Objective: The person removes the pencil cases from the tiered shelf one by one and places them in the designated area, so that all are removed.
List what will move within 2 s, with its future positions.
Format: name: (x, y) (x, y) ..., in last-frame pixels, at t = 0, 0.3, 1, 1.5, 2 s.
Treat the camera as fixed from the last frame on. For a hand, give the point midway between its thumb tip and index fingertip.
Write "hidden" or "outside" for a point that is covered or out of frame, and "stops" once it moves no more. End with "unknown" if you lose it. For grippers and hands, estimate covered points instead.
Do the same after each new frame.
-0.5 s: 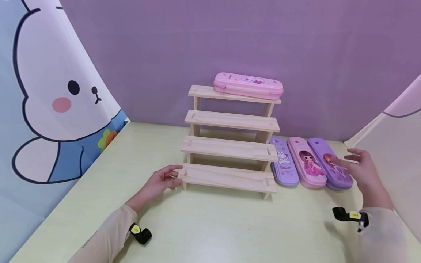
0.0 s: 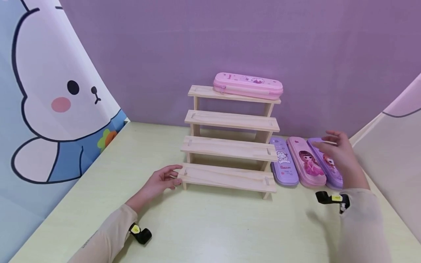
right hand: (318, 136) (307, 125) (288, 99) (279, 87) (271, 86)

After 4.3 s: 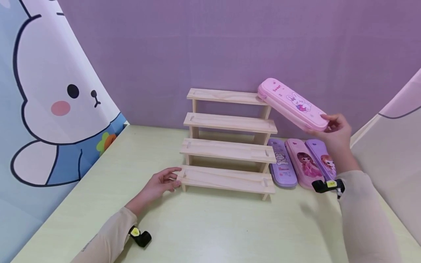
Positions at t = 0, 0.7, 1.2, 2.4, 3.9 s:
pink pencil case with bunny print: (293, 105) (319, 124) (327, 137) (345, 150) (352, 165)
right hand: (314, 122) (337, 145) (341, 156) (354, 167) (362, 181)

